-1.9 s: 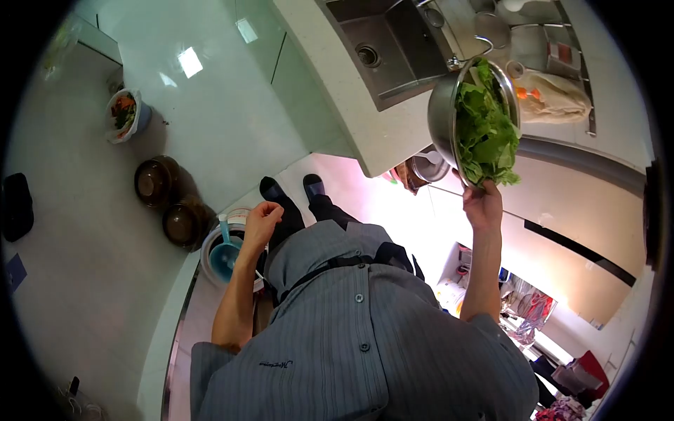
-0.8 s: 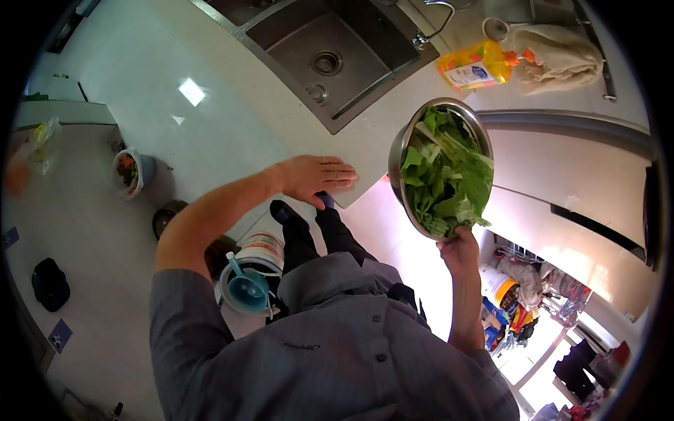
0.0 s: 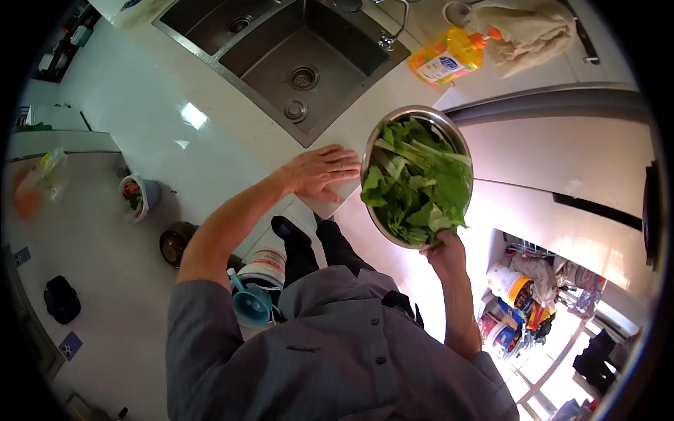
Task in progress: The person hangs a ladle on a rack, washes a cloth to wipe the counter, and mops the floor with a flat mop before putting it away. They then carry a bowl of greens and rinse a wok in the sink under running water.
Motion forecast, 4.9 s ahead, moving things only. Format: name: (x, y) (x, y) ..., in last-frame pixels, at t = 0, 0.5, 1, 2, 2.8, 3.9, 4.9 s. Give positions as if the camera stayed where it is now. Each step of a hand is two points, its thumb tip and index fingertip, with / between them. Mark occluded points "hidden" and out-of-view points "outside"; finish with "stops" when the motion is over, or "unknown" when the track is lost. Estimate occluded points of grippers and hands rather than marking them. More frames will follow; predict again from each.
steel bowl of leafy greens: (417, 177) (385, 149) (387, 159) (368, 134) stops
left hand: (342, 193)/(355, 163) (270, 142)/(257, 116) (243, 251)/(227, 240) (152, 91)/(149, 66) (71, 138)/(71, 140) (60, 74)/(60, 78) unknown
right hand: (439, 233)/(432, 220) (415, 199)/(406, 188) (414, 217)/(404, 214) (224, 71)/(230, 45) (76, 70)/(78, 65) unknown

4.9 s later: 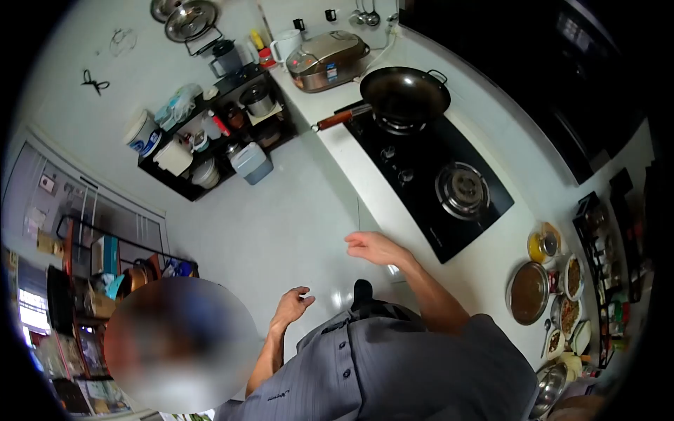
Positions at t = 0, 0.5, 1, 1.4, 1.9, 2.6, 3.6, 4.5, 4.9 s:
black wok with wooden handle: (404, 95) (404, 95) (404, 94) (394, 111) (444, 234) outside hidden hidden hidden
left hand: (314, 298)/(308, 290) (308, 189)/(308, 192) (352, 115)/(359, 128) (356, 147)/(360, 161) (342, 299)/(350, 311) outside unknown
right hand: (351, 252)/(350, 240) (336, 137)/(333, 142) (337, 112)/(340, 117) (331, 147)/(337, 150) (306, 306)/(318, 302) outside unknown

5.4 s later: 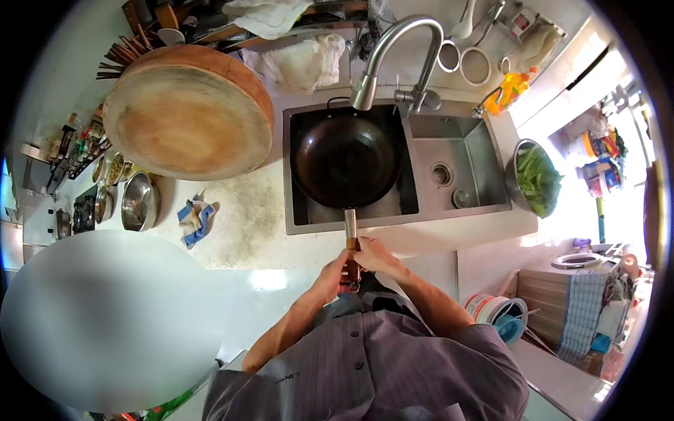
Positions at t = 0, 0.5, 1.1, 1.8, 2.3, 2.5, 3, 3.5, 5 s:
left hand: (347, 250)/(359, 266) (345, 264)/(350, 264) (341, 265)/(343, 266) (354, 262)/(343, 260) (359, 258)/(348, 258) stops
right hand: (353, 254)/(357, 252) (385, 117)/(393, 108) (382, 98)/(387, 82) (386, 116)/(386, 94) stops

